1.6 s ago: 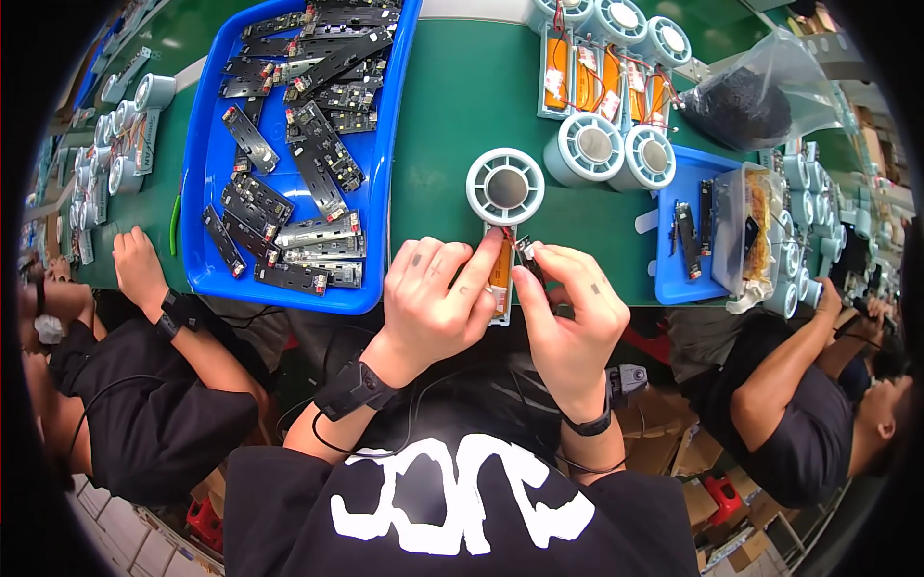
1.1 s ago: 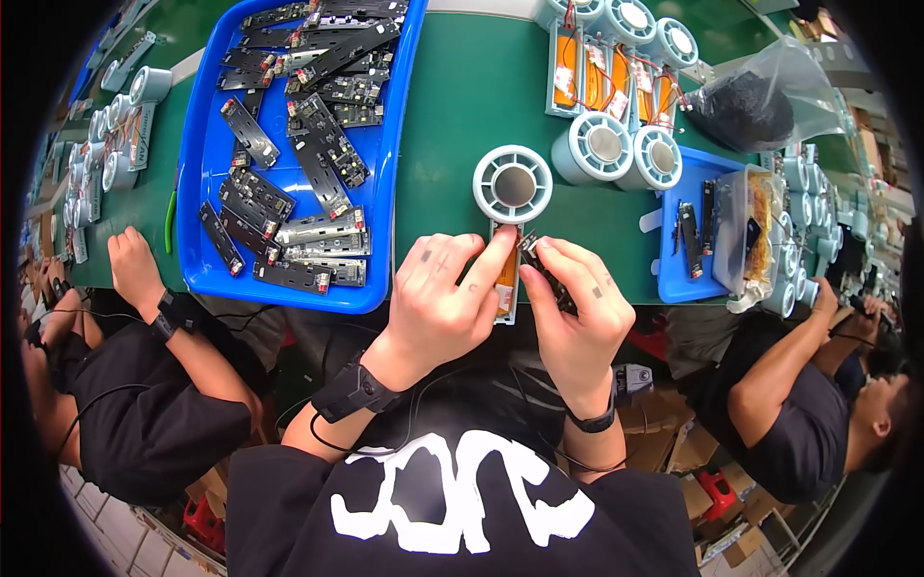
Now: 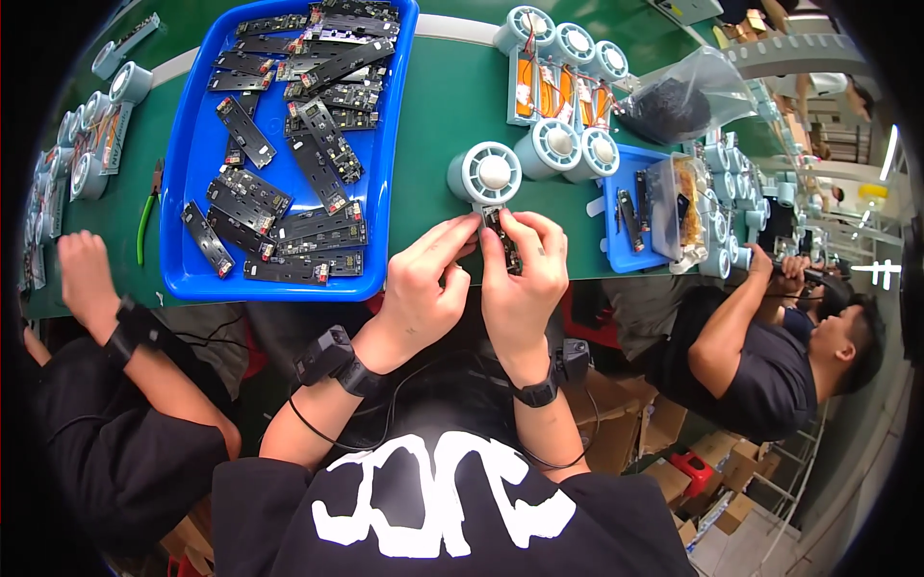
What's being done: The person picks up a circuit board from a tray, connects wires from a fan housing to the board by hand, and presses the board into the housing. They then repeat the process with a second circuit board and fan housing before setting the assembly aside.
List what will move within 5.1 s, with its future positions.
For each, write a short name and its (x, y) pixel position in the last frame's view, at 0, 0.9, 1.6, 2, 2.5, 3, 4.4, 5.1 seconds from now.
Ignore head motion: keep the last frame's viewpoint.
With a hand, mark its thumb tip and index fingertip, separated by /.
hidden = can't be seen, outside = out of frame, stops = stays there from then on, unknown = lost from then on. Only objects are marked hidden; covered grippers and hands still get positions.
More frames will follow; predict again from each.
light blue fan housing: (489, 199) (487, 201) (483, 281) (498, 296) (506, 280) (486, 34) outside outside
black circuit board: (504, 241) (493, 236) (504, 345) (511, 355) (514, 335) (496, 104) outside outside
light blue fan housing: (525, 62) (525, 62) (525, 62) (525, 62) (525, 62) (525, 62) (448, 155) (483, 189)
left hand: (450, 262)/(476, 215) (460, 254)/(471, 209) (437, 247)/(467, 220) (437, 251)/(469, 227) (477, 300)/(479, 240) (473, 260)/(468, 214) (316, 210)/(335, 178) (288, 198)/(309, 180)
right hand: (491, 231)/(503, 212) (497, 208)/(502, 221) (496, 320)/(481, 291) (475, 340)/(467, 301) (469, 329)/(461, 293) (488, 169)/(472, 164) (456, 145)/(467, 107) (490, 181)/(503, 141)

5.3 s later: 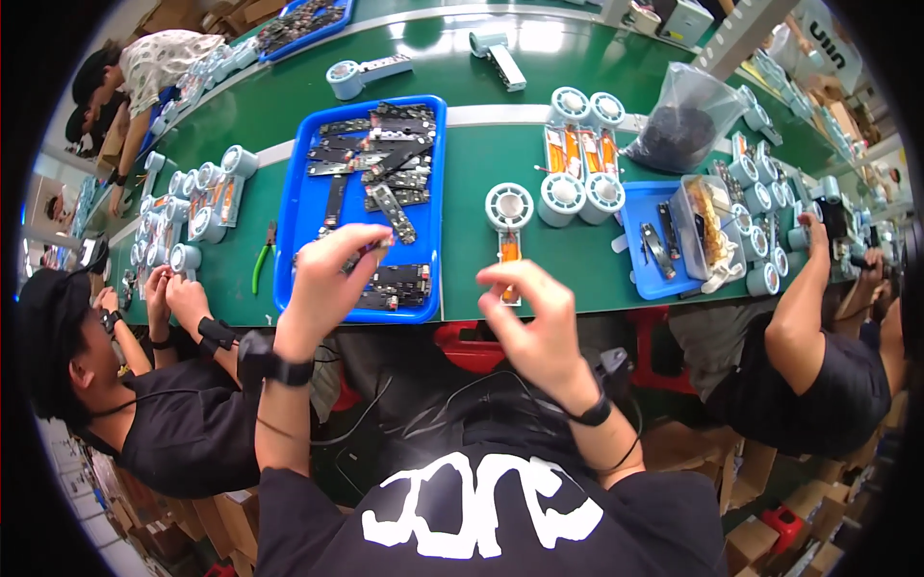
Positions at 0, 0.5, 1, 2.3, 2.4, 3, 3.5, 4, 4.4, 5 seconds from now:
black circuit board: (364, 252) (485, 338) (488, 291) (488, 276) (487, 277) (488, 276) (489, 278) (490, 286) (493, 274) (552, 284)
left hand: (385, 261)/(390, 242) (478, 330)/(484, 307) (489, 293)/(498, 268) (490, 284)/(489, 262) (489, 287)/(490, 265) (489, 286)/(494, 266) (491, 285)/(491, 266) (496, 299)/(496, 282) (493, 292)/(496, 273) (502, 289)/(495, 265)
right hand: (482, 305)/(482, 275) (507, 339)/(510, 320) (513, 269)/(514, 253) (503, 270)/(505, 253) (503, 272)/(506, 253) (503, 273)/(505, 256) (507, 274)/(498, 257) (517, 285)/(511, 273) (519, 279)/(513, 261) (535, 297)/(544, 257)

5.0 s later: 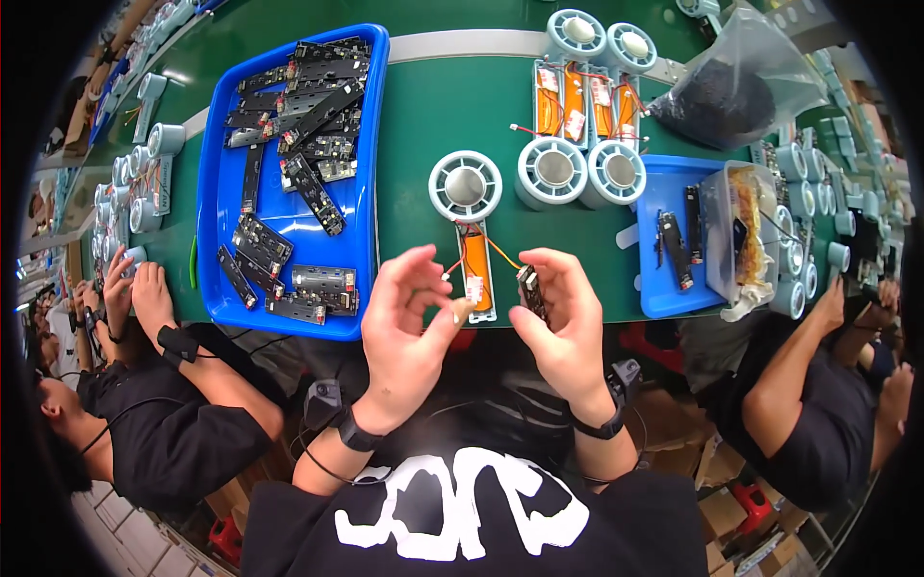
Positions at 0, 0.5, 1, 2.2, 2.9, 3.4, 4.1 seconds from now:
black circuit board: (531, 291) (541, 260) (537, 264) (538, 249) stops
left hand: (461, 298)/(455, 263) (427, 228)/(439, 211) (415, 225)/(419, 213) (497, 250)/(504, 237) (504, 252)/(510, 241) stops
right hand: (506, 306)/(524, 252) (533, 256)/(525, 225) (531, 259)/(520, 229) (537, 261)/(536, 222) (527, 275)/(533, 242) stops

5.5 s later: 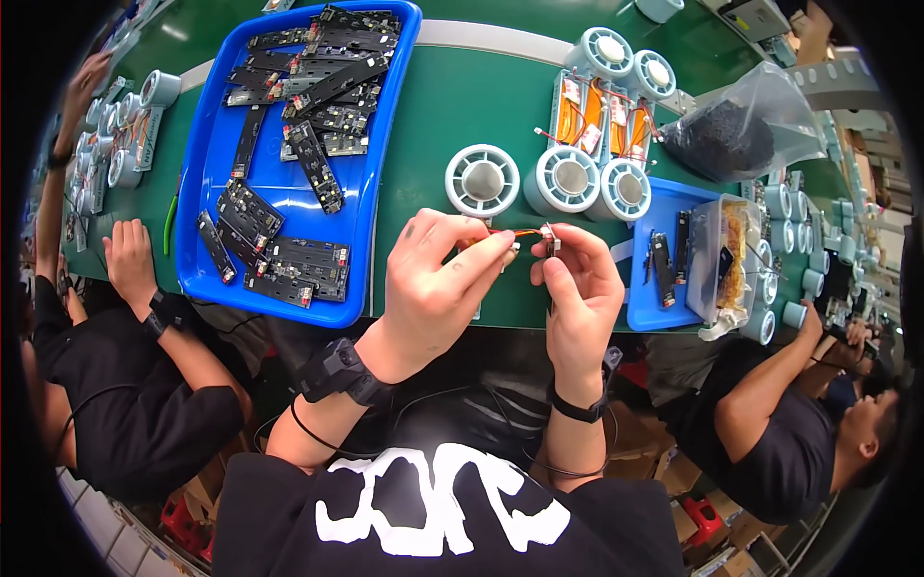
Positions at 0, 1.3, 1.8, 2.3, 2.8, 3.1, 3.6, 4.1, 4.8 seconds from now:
black circuit board: (552, 260) (524, 257) (534, 266) (536, 258) (522, 252) (520, 255) (527, 261) (517, 259) (517, 268)
left hand: (494, 257)/(499, 233) (495, 264)/(506, 240) (509, 269)/(517, 247) (502, 267)/(503, 234) (472, 253)/(487, 225) (469, 254)/(478, 232) (465, 260)/(479, 243) (476, 246)/(481, 227) (470, 243)/(480, 224)
right hand: (543, 260)/(553, 224) (523, 276)/(526, 248) (537, 277)/(529, 250) (538, 277)/(532, 248) (527, 264)/(523, 236) (519, 272)/(523, 240) (522, 282)/(532, 250) (506, 279)/(526, 249) (500, 270)/(517, 247)

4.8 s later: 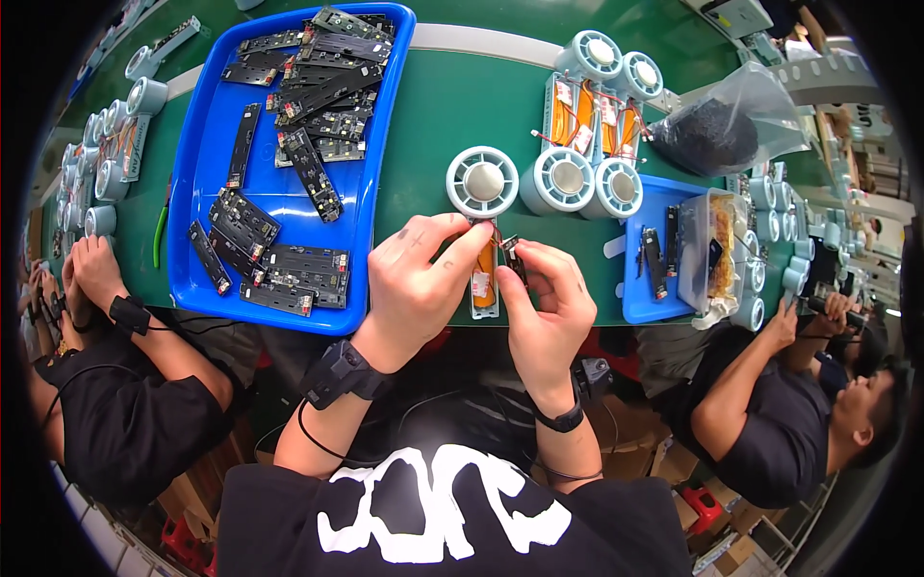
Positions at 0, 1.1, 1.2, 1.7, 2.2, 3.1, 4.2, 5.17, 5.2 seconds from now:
light blue fan housing: (482, 221) (477, 223) (476, 223) (475, 222) (462, 218) (456, 224) (387, 244) outside outside
black circuit board: (517, 268) (512, 277) (507, 274) (492, 249) (489, 243) (489, 251) (449, 255) hidden hidden
left hand: (470, 245)/(481, 226) (472, 250)/(483, 223) (472, 249)/(479, 221) (474, 258)/(476, 221) (478, 248)/(480, 229) (468, 261)/(480, 228) (441, 272)/(461, 219) (452, 264)/(469, 215) (451, 263)/(466, 214)
right hand: (500, 271)/(517, 248) (504, 270)/(515, 247) (502, 267)/(514, 244) (495, 256)/(512, 233) (501, 257)/(517, 236) (502, 256)/(516, 231) (492, 233)/(508, 226) outside outside

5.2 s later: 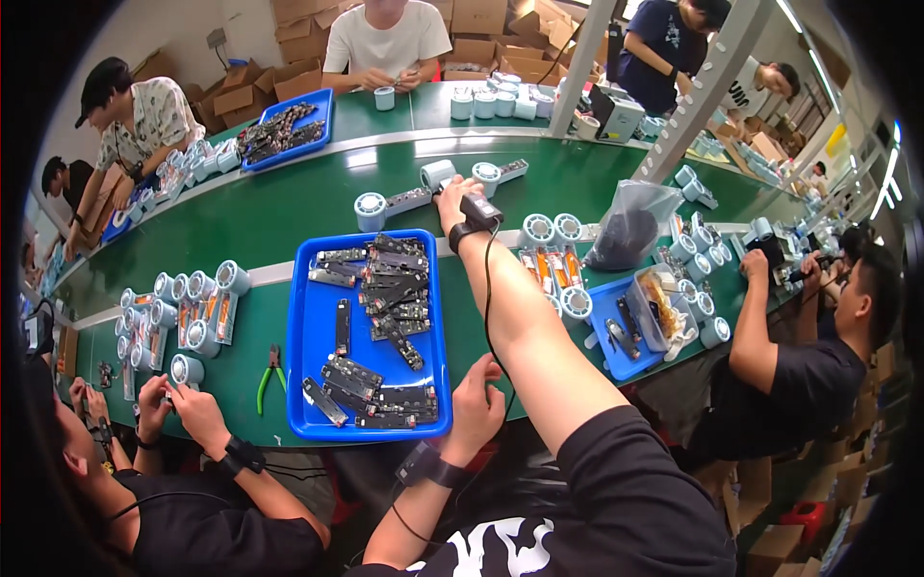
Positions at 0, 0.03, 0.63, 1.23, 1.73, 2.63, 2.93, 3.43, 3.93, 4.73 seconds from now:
light blue fan housing: (442, 182) (440, 183) (516, 223) stops
light blue fan housing: (541, 286) (541, 286) (541, 286) (541, 286) (541, 286) (487, 319) (507, 354) stops
black circuit board: hidden hidden hidden hidden (401, 403) (388, 387) (446, 415) (461, 411) (471, 401) (475, 404)
left hand: (487, 387)/(489, 352) (486, 387)/(487, 352) (497, 401)/(506, 381) (391, 406)/(390, 390) (386, 409)/(388, 390) (388, 410)/(391, 392) (434, 429)/(446, 406) (463, 417)/(470, 413) (477, 410)/(471, 392) (472, 401)/(469, 379)
right hand: (438, 189)/(461, 184) (437, 192)/(459, 187) (503, 233)/(515, 218) (494, 239)/(505, 222) (500, 258)/(501, 251) (522, 319)/(532, 319) (521, 384)/(527, 377) (517, 388)/(522, 376) (496, 382)/(493, 372) (492, 386)/(488, 375)

